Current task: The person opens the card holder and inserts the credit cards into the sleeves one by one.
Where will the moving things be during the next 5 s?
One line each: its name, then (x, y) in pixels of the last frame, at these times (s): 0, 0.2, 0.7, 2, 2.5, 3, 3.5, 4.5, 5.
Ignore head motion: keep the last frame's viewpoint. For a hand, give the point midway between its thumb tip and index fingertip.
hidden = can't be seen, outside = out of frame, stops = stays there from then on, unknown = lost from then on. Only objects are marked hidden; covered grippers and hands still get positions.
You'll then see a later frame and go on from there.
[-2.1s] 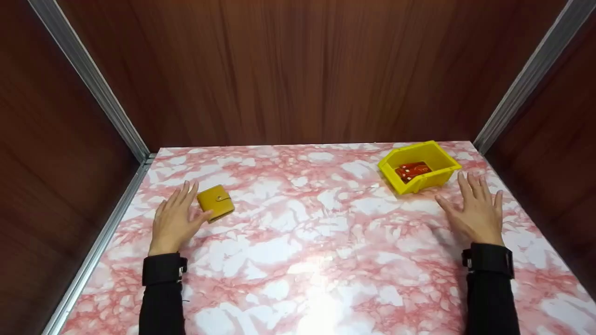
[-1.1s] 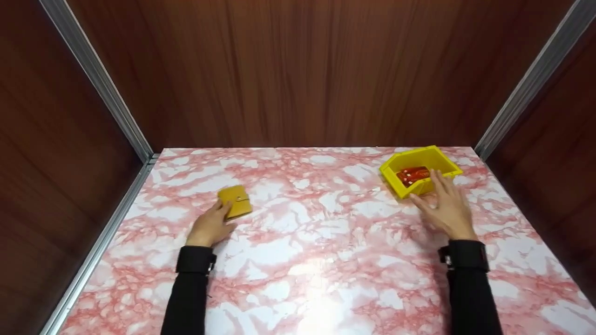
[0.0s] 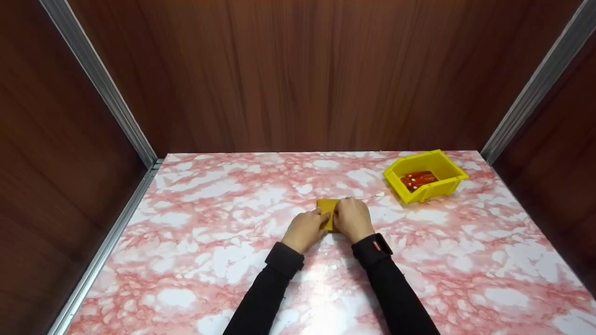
left hand: (333, 220) (334, 220) (333, 220) (307, 217) (322, 220) (325, 212) (318, 212) stops
right hand: (342, 211) (343, 208) (361, 205) (365, 212) (365, 212) (404, 164) (430, 163) (418, 181) (415, 180)

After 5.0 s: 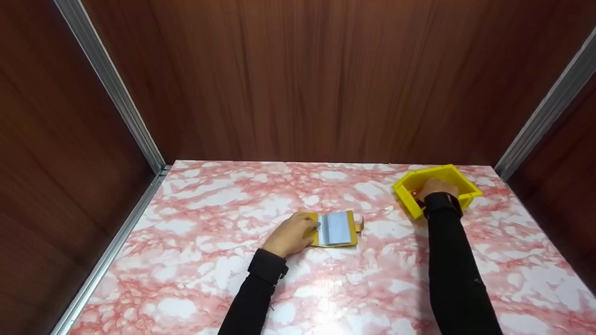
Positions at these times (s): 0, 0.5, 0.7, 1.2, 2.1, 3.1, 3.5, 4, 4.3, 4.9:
red credit card: (416, 195) (420, 197) (419, 196) (425, 194) (440, 176) (431, 193) (426, 194) (380, 194) (334, 202) (313, 209)
left hand: (321, 228) (321, 229) (321, 229) (322, 229) (323, 230) (324, 223) (322, 211) (321, 203) (322, 205) (315, 204)
right hand: (426, 195) (426, 199) (424, 193) (430, 182) (453, 162) (443, 178) (435, 180) (387, 181) (343, 185) (321, 191)

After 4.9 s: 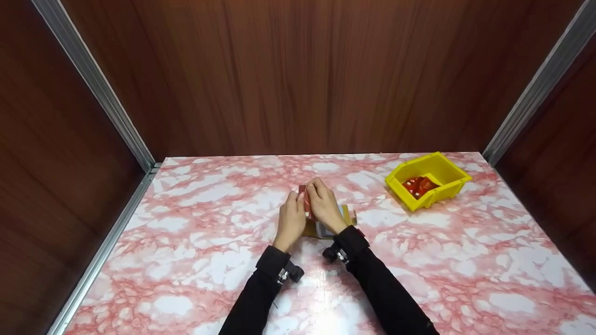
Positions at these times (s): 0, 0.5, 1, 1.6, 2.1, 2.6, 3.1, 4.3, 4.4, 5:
red credit card: (304, 200) (299, 197) (302, 202) (308, 219) (315, 221) (319, 220) (319, 220) (322, 219) (324, 219) (331, 220)
left hand: (308, 195) (298, 193) (302, 196) (310, 210) (315, 214) (318, 213) (319, 213) (322, 211) (323, 211) (328, 218)
right hand: (313, 183) (338, 179) (345, 212) (345, 219) stops

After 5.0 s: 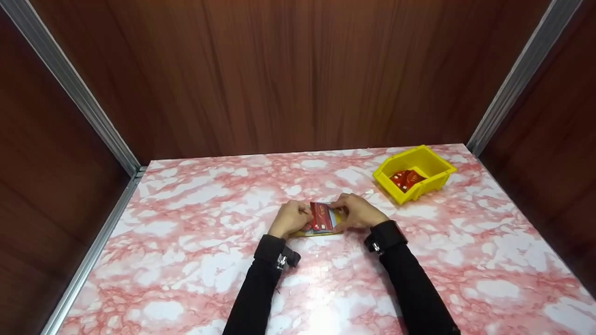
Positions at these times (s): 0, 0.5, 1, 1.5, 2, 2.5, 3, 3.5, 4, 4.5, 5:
red credit card: (320, 217) (322, 218) (322, 218) (322, 218) (322, 218) (323, 218) (323, 216) (325, 216) (298, 221) stops
left hand: (318, 215) (318, 217) (319, 217) (318, 217) (318, 217) (318, 218) (301, 215) (297, 219) (296, 215) (299, 218) (299, 220)
right hand: (334, 217) (334, 217) (334, 216) (332, 214) (332, 215) (330, 201) (330, 198) (332, 198) (310, 205) (310, 208) (333, 188)

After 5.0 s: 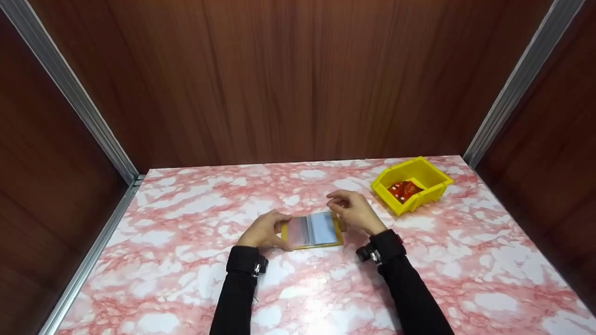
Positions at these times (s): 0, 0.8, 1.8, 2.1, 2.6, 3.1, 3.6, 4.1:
right hand: (332, 199) (412, 157) (408, 193) (406, 193) (406, 194) (403, 194) (404, 187) (403, 172)

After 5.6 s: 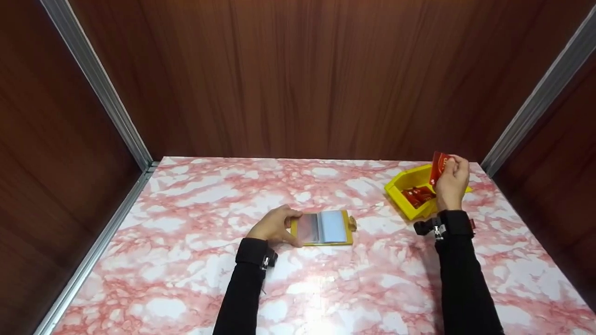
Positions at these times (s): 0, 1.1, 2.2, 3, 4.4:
red credit card: (440, 168) (388, 184) (325, 219) (325, 224) (319, 227)
right hand: (454, 155) (401, 171) (334, 202) (334, 210) (327, 212)

